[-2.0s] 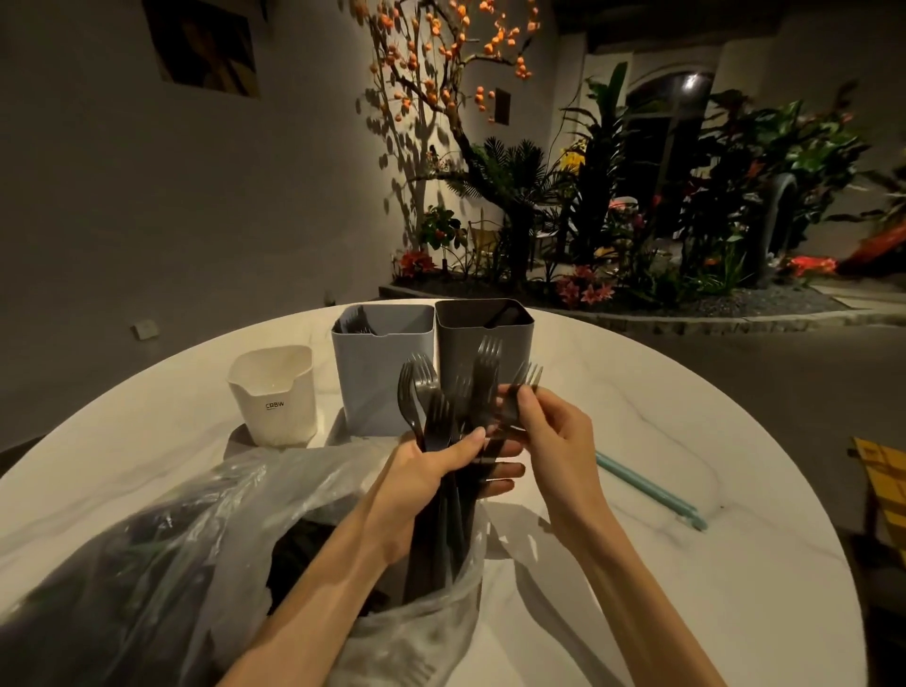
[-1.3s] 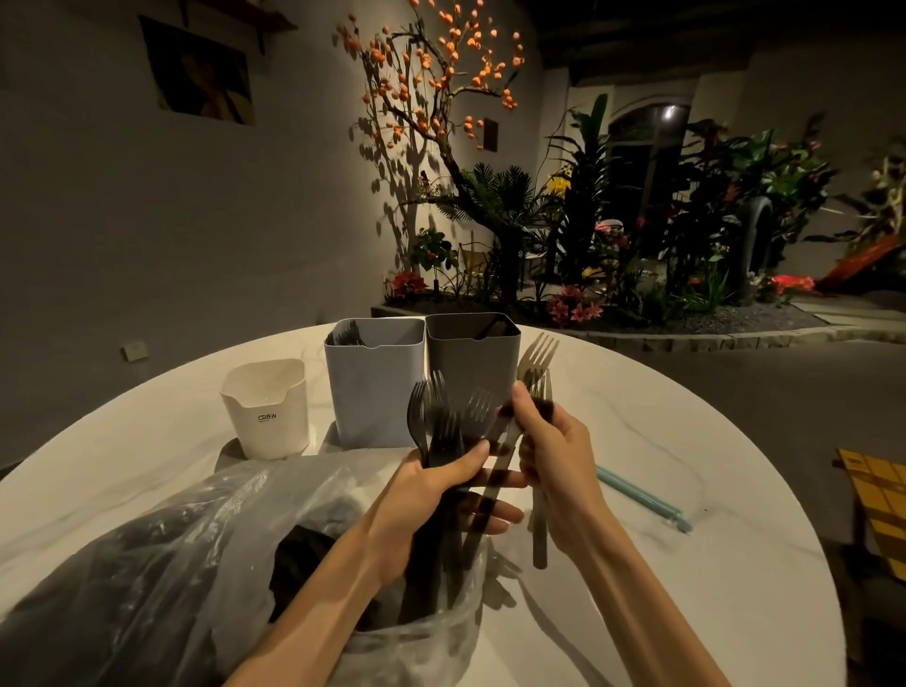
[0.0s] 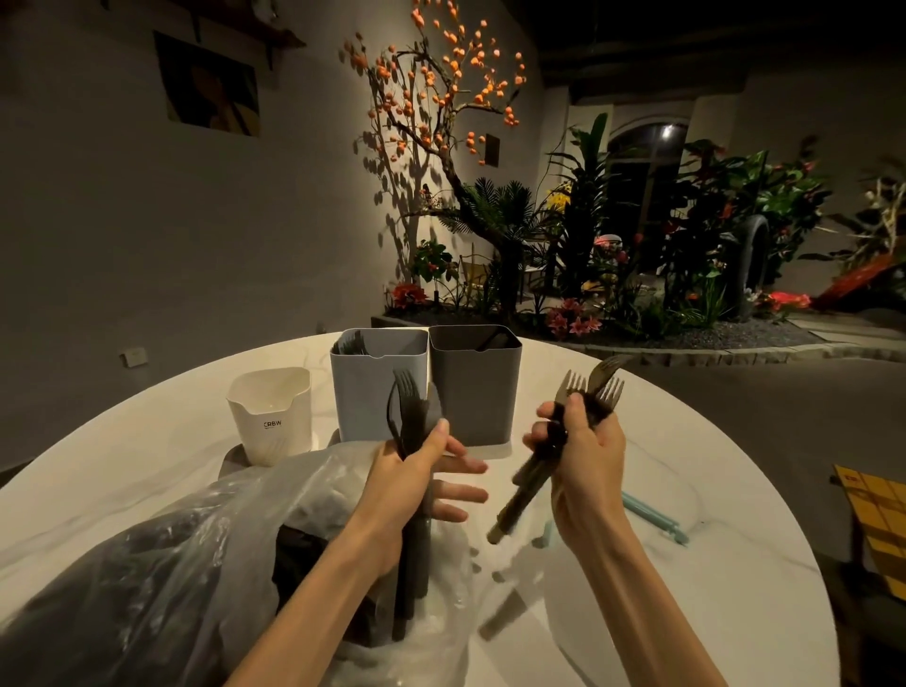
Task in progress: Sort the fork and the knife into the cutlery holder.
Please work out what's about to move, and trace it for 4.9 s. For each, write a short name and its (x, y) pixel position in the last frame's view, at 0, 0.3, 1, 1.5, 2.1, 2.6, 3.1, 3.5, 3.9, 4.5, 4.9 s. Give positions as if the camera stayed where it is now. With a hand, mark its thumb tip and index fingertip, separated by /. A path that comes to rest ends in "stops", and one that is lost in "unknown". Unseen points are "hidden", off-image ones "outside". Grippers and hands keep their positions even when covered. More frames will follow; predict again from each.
bunch of black plastic forks: (559, 442) (520, 474) (535, 473) (579, 461) (577, 463) (516, 483) (526, 463) (521, 465) (529, 460) (588, 437) (541, 443)
bunch of black plastic knives: (415, 503) (429, 501) (438, 500) (437, 510) (424, 479) (435, 495) (443, 505) (454, 506) (459, 486) (432, 456) (394, 448)
left hand: (451, 420)/(467, 452) (449, 427)/(478, 437) (482, 438)/(497, 459) (491, 455)/(488, 500) (420, 412)/(465, 436) (450, 425)/(484, 448) (448, 417)/(496, 423) (470, 439)/(493, 453) (477, 438)/(491, 445) (417, 402)/(433, 412) (448, 412)/(423, 450)
right hand: (571, 394)/(555, 396) (471, 407)/(474, 432) (489, 409)/(498, 432) (554, 384)/(561, 409) (562, 388)/(547, 401) (474, 407)/(474, 448) (488, 408)/(485, 411) (467, 411)/(481, 401) (494, 406)/(490, 410) (562, 370)/(549, 392) (494, 388)/(497, 410)

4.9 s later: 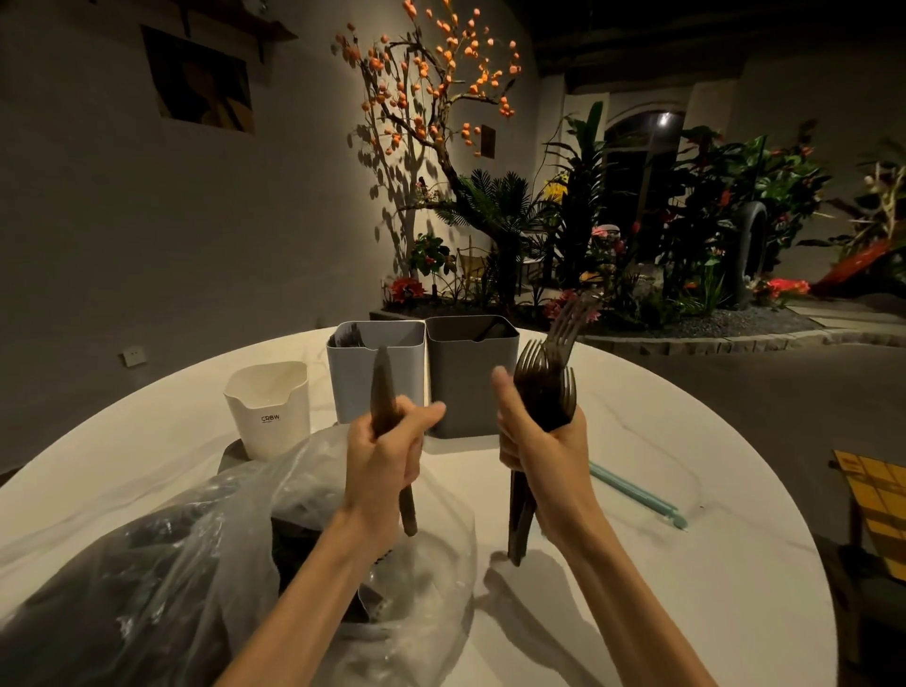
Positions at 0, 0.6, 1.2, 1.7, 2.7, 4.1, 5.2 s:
bunch of black plastic forks: (539, 432) (491, 459) (481, 450) (464, 242) (363, 336) hidden hidden
bunch of black plastic knives: (392, 439) (401, 450) (392, 439) (326, 287) (292, 317) (477, 269) hidden
translucent plastic bag of cutlery: (248, 581) (248, 581) (248, 581) (248, 581) (248, 581) (248, 581) (189, 627)
left hand: (446, 402)/(422, 441) (435, 438)/(432, 476) (424, 427)/(424, 447) (363, 259)/(385, 281) (322, 288)/(334, 306) (445, 271)/(437, 250) (157, 519)/(196, 424)
right hand: (492, 378)/(495, 400) (445, 426)/(454, 457) (433, 435)/(432, 455) (415, 214)/(428, 260) (348, 272)/(351, 273) (477, 213)/(485, 215) (376, 542)/(361, 498)

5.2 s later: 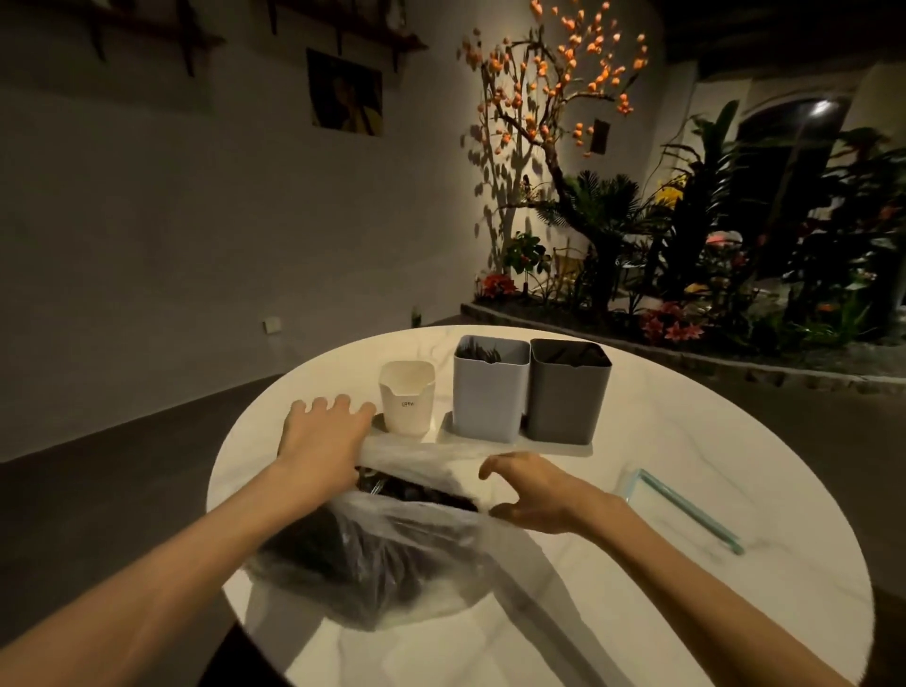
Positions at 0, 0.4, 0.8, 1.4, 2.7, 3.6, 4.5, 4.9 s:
bunch of black plastic forks: hidden hidden hidden hidden (568, 436) (604, 463) (619, 451) (612, 462)
bunch of black plastic knives: hidden hidden hidden hidden (547, 453) (531, 461) (544, 470) (528, 463)
translucent plastic bag of cutlery: (375, 531) (402, 525) (396, 528) (388, 529) (400, 511) stops
left hand: (354, 462)/(375, 404) (421, 488)/(437, 487) (394, 542)/(431, 434) (399, 512)/(438, 419) (580, 445)/(587, 469) (563, 432)/(573, 454) (572, 449)/(570, 449) (560, 433)/(576, 442)
right hand: (486, 507)/(475, 474) (447, 524)/(424, 494) (431, 526)/(438, 485) (430, 501)/(439, 483) (572, 421)/(569, 412) (574, 416)/(564, 436) (601, 413)/(580, 419) (608, 415)/(587, 430)

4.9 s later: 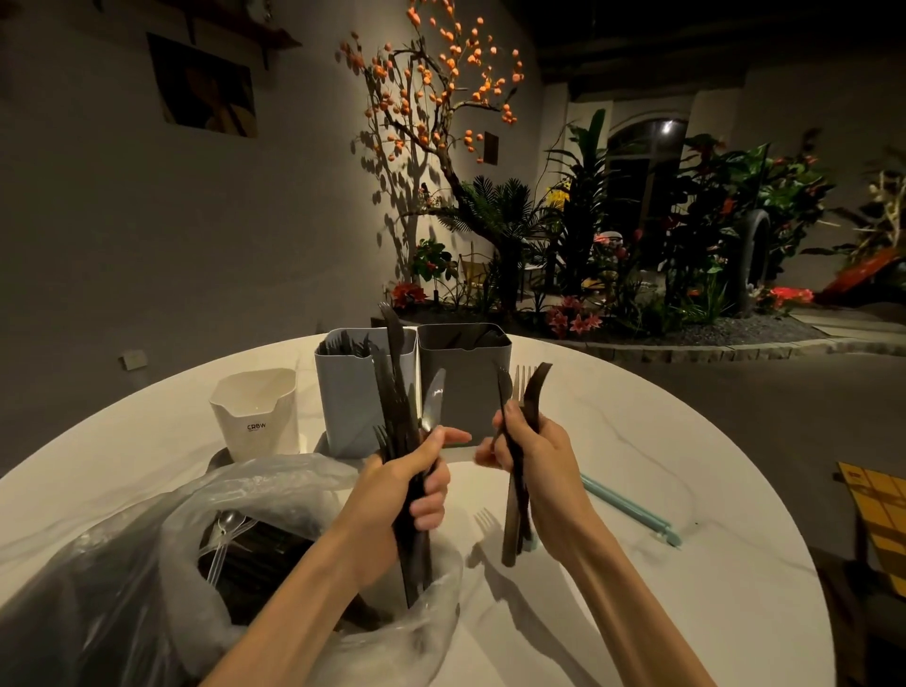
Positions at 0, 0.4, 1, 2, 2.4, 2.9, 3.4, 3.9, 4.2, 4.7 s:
bunch of black plastic forks: (520, 460) (525, 461) (541, 450) (597, 443) (502, 451) (559, 455) (462, 508) (503, 454) (509, 417) (487, 476)
bunch of black plastic knives: (412, 482) (424, 490) (435, 491) (421, 505) (423, 516) (416, 497) (402, 478) (383, 451) (369, 430) (390, 452)
left hand: (449, 433)/(473, 442) (477, 468)/(489, 493) (472, 457)/(493, 470) (456, 480)/(477, 499) (464, 482)/(480, 496) (453, 446)/(472, 476) (413, 450)/(435, 443) (396, 421)/(413, 421) (415, 397)/(392, 455) (431, 438)/(419, 490)
right hand: (509, 400)/(486, 424) (460, 418)/(463, 443) (492, 405)/(495, 434) (585, 391)/(567, 410) (442, 439)/(459, 454) (559, 393)/(522, 408) (398, 453)/(414, 478) (472, 408)/(468, 434) (479, 367)/(476, 355) (437, 423)/(437, 453)

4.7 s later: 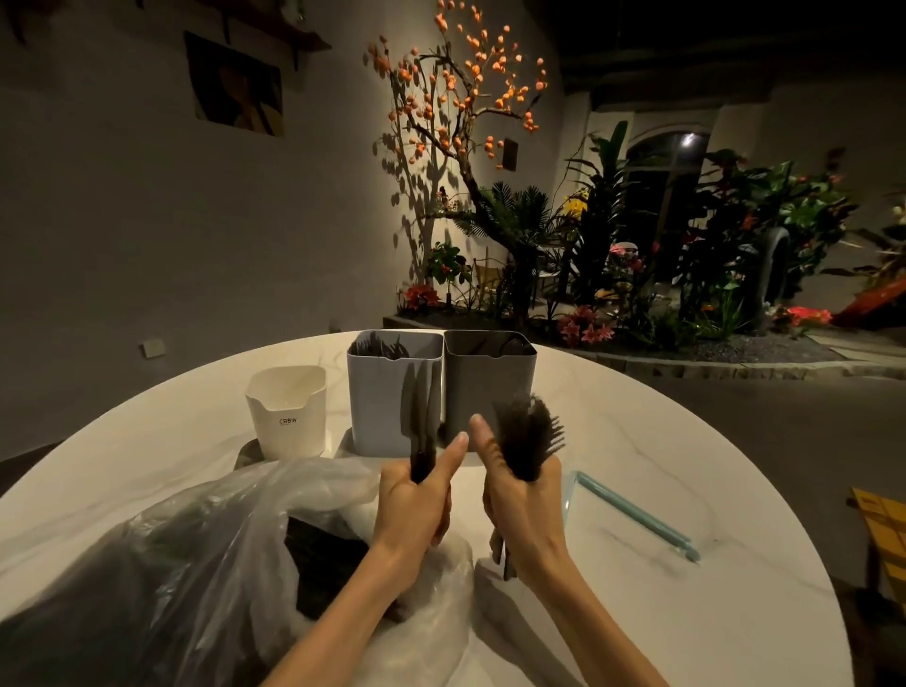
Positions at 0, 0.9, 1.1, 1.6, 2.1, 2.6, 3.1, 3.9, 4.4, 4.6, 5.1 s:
bunch of black plastic forks: (520, 482) (531, 478) (527, 476) (557, 464) (549, 462) (515, 477) (465, 250) (391, 337) hidden hidden hidden
bunch of black plastic knives: (422, 453) (429, 466) (433, 467) (469, 479) (471, 478) (432, 459) (341, 278) (334, 295) (430, 210) (496, 242) (480, 326)
left hand: (462, 442)/(448, 492) (477, 447)/(453, 496) (475, 447)/(462, 501) (534, 549)/(519, 497) (516, 528)/(509, 501) (472, 453)/(453, 499) (396, 288)/(389, 308) (373, 305)/(364, 326) (444, 293)/(435, 287) (443, 299)/(440, 280) (436, 306)/(447, 300)
right hand: (472, 428)/(471, 457) (496, 412)/(508, 467) (493, 415)/(481, 461) (537, 391)/(528, 452) (509, 400)/(547, 463) (475, 431)/(488, 482) (440, 215)/(448, 250) (374, 288)/(376, 305) (427, 119)/(450, 167) (517, 167)/(520, 203) (491, 274)/(488, 281)

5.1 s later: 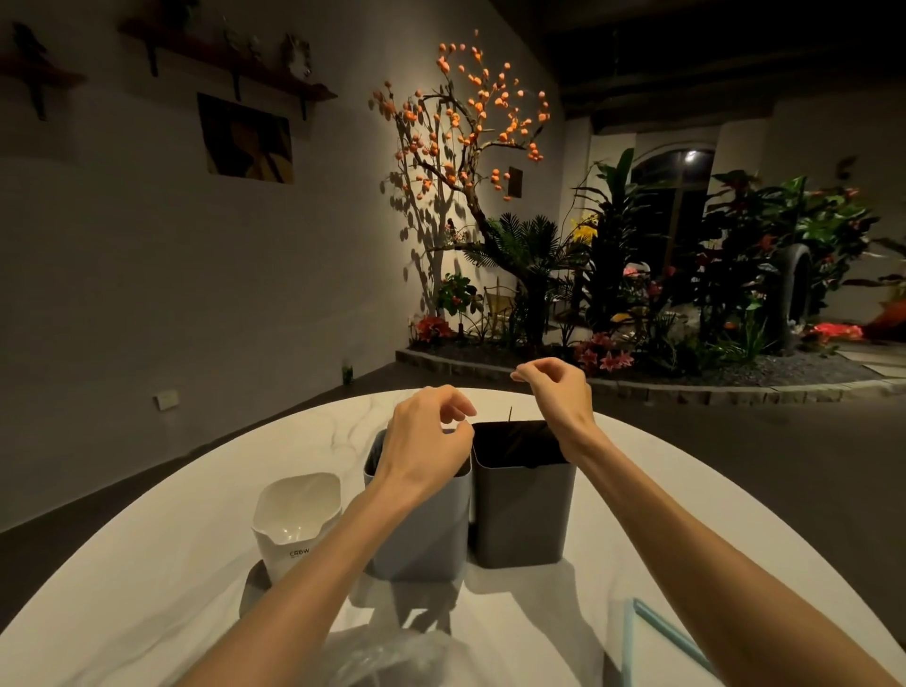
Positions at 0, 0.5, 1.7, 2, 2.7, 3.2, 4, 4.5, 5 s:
translucent plastic bag of cutlery: (375, 663) (375, 663) outside outside outside outside outside outside outside
left hand: (462, 418)/(474, 412) (421, 506)/(437, 508) outside outside outside/(287, 681) outside outside outside outside
right hand: (519, 366)/(515, 372) (434, 513)/(428, 510) outside outside outside outside outside outside outside

